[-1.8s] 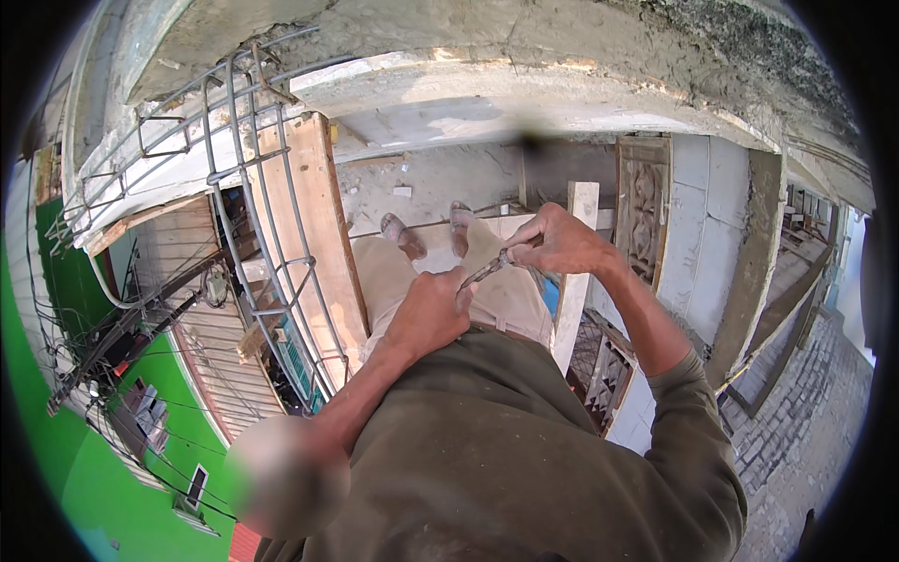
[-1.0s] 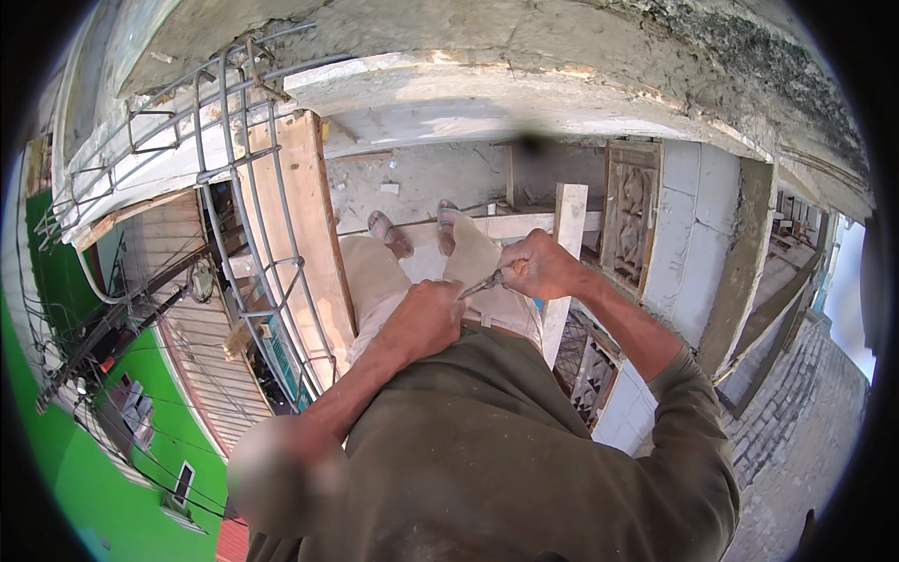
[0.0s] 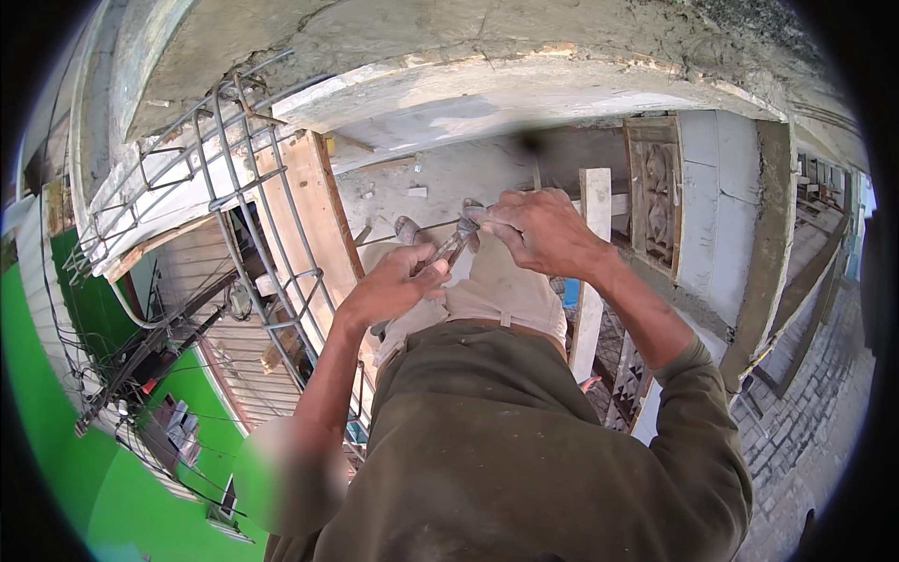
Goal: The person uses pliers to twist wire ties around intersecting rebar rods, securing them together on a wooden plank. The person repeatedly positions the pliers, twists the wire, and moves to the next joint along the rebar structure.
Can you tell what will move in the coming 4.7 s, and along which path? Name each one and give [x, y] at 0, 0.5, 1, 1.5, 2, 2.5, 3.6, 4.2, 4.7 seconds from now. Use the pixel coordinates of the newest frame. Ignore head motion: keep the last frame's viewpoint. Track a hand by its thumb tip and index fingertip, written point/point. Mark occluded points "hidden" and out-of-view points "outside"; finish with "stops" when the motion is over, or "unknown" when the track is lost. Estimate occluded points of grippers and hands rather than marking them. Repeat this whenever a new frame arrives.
metal pliers with orange bands: [442, 253] [445, 255] [468, 284] [461, 285] [394, 200] [529, 39] outside stops
thin tie wire with looped end: [482, 218] [478, 231] [465, 211] [451, 190] [434, 166] [471, 160] [533, 158] [530, 192] [521, 182]
left hand: [446, 259]/[443, 277] [458, 253]/[445, 263] [469, 285]/[461, 292] [466, 292]/[457, 304] [387, 198]/[403, 250] [539, 66]/[514, 59] [463, 234]/[463, 234] [351, 240]/[348, 258] [325, 241]/[326, 263]
right hand: [503, 230]/[499, 226] [494, 235]/[492, 234] [504, 261]/[505, 259] [515, 156]/[528, 160] [454, 158]/[450, 182] [522, 90]/[499, 85] [683, 53]/[667, 53] [738, 149]/[735, 150] [727, 139]/[710, 128]

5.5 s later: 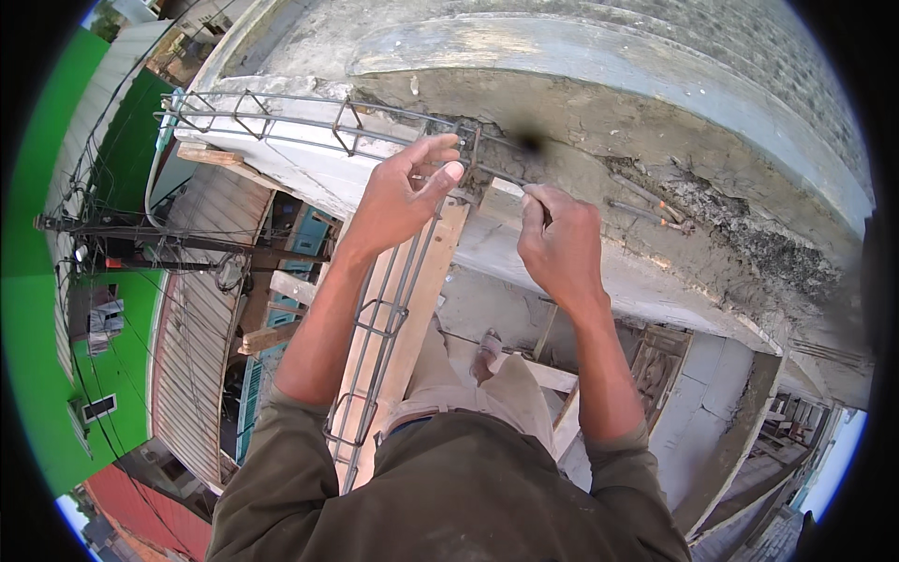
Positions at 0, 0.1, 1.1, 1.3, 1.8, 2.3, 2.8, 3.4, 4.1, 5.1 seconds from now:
metal pliers with orange bands: [655, 209] [655, 209] [655, 209] [655, 209] [655, 209] [655, 209] [655, 209] [655, 209] [643, 201] [710, 204]
thin tie wire with looped end: [499, 174] [497, 170] [540, 135] [542, 135] [555, 138] [544, 135] [465, 111] [487, 121] hidden [488, 254]
left hand: [458, 161]/[457, 153] [441, 151]/[440, 140] [445, 112]/[444, 124] [456, 111]/[449, 125] [457, 109]/[453, 117] [465, 103]/[467, 104] [460, 129]/[467, 112] [472, 120]/[467, 120] [467, 123]/[464, 117] [483, 151]/[473, 144]
right hand: [528, 217]/[522, 208] [530, 199]/[524, 194] [477, 154]/[475, 151] [479, 157]/[479, 152] [486, 152]/[490, 148] [476, 145]/[478, 142] [479, 121]/[483, 113] [503, 123]/[511, 133] [655, 198]/[651, 206] [724, 198]/[703, 167]

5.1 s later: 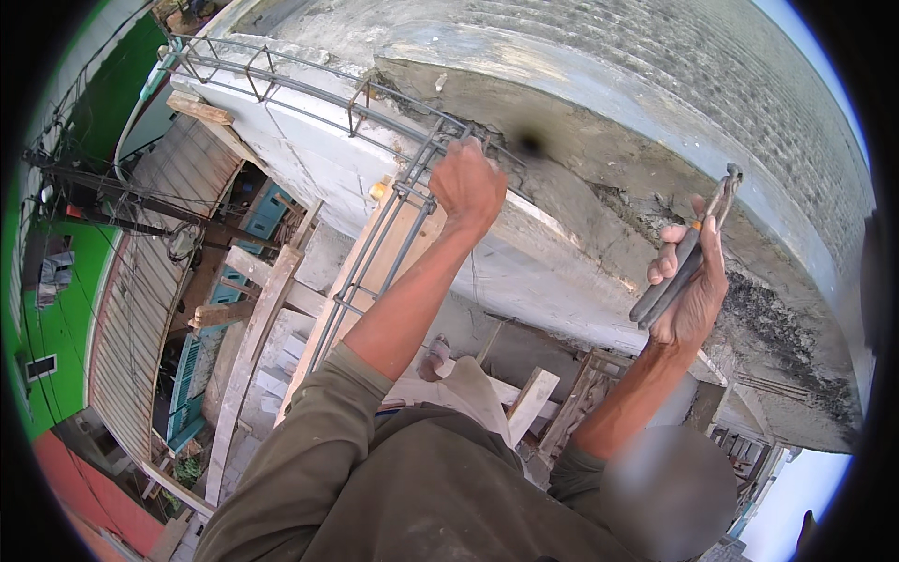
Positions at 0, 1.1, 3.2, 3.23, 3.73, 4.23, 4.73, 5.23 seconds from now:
metal pliers with orange bands: [692, 239] [519, 125] [525, 127] [523, 132] [554, 137] [541, 144] [555, 158] [546, 160]
thin tie wire with looped end: [472, 260] [485, 294] [685, 329] [665, 308] [731, 239] [714, 196] [713, 254] hidden
left hand: [486, 163]/[476, 154] [500, 170]/[498, 156] [525, 109]/[539, 114] [518, 114]/[533, 120] [543, 106]/[545, 122] [517, 109]/[530, 125] [535, 120]/[520, 146] [532, 120]/[519, 145]
right hand: [706, 235]/[690, 209] [554, 124]/[542, 125] [556, 136]/[558, 132] [548, 145]/[550, 140] [600, 161]/[597, 148] [583, 183]/[596, 183] [569, 184]/[578, 144] [542, 219]/[536, 169]

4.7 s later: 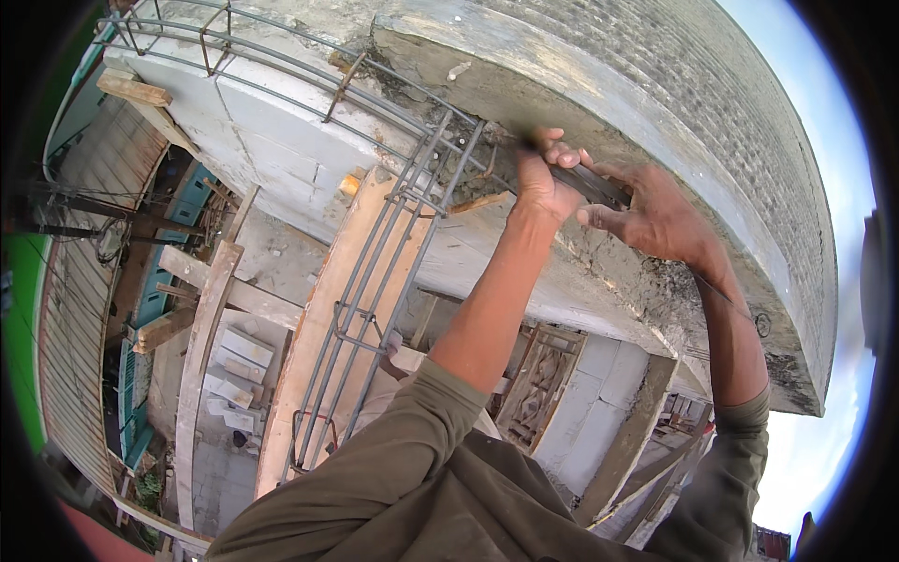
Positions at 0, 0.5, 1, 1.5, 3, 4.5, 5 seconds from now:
metal pliers with orange bands: [583, 177] [571, 177] [576, 161] [565, 160] [553, 147] [563, 154] [561, 171]
thin tie wire with looped end: [719, 288] hidden hidden hidden hidden [711, 309] [669, 319]
left hand: [557, 130]/[538, 154] [555, 130]/[537, 154] [558, 121]/[557, 137] [557, 123]/[552, 146] [547, 119]/[540, 138] [557, 128]/[557, 146] [556, 149]/[560, 161]
right hand: [597, 207]/[601, 163] [585, 249]/[589, 201] [608, 194]/[603, 173] [599, 190]/[603, 189] [597, 184]/[602, 174] [588, 205]/[596, 200] [578, 219]/[590, 221]

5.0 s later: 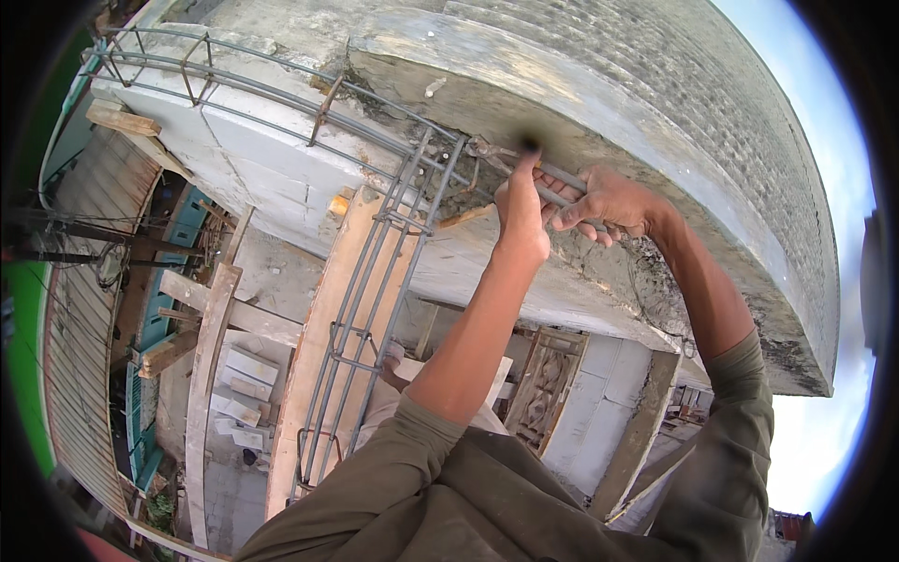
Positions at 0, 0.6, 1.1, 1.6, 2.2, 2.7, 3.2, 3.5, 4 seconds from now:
metal pliers with orange bands: [541, 177] [541, 179] [544, 171] [552, 215] [510, 284] [583, 241] stops
thin tie wire with looped end: [660, 316] [627, 293] [686, 323] [678, 367] [570, 298] [634, 320] [555, 313] [523, 341] [465, 220]
left hand: [534, 155]/[540, 166] [484, 148]/[531, 146] [524, 134]/[527, 144] [534, 159]/[542, 169] [528, 241]/[526, 250] [595, 216]/[589, 225] [557, 252]/[553, 251] [497, 257]/[498, 266] [421, 144]/[408, 142]
right hand: [560, 223]/[574, 224] [549, 184]/[548, 190] [574, 207]/[588, 189] [558, 235]/[555, 257] [557, 290]/[543, 279] [631, 334]/[608, 346] [561, 328]/[558, 360] [514, 323]/[499, 342] [453, 239]/[440, 243]

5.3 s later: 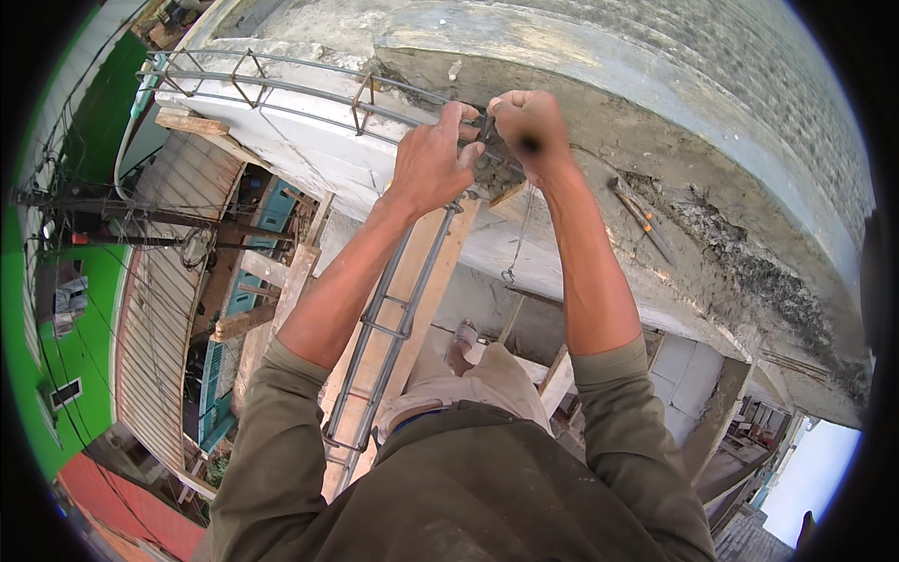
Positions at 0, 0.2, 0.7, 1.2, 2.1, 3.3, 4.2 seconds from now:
metal pliers with orange bands: [645, 223] [645, 223] [645, 223] [645, 223] [645, 221] [554, 126] [563, 188]
thin tie wire with looped end: [524, 222] [541, 221] [525, 215] [543, 227] [544, 229] [565, 208] [585, 281]
left hand: [470, 148]/[470, 112] [465, 145]/[473, 127] [458, 154]/[472, 149] [477, 149]/[470, 143] [468, 154]/[461, 140] [533, 193]/[503, 163] [524, 167]/[539, 169]
right hand: [496, 106]/[491, 125] [495, 128]/[498, 145] [481, 127]/[476, 138] [496, 126]/[508, 134] [657, 248]/[656, 223] [574, 157]/[536, 114] [568, 222]/[573, 217]

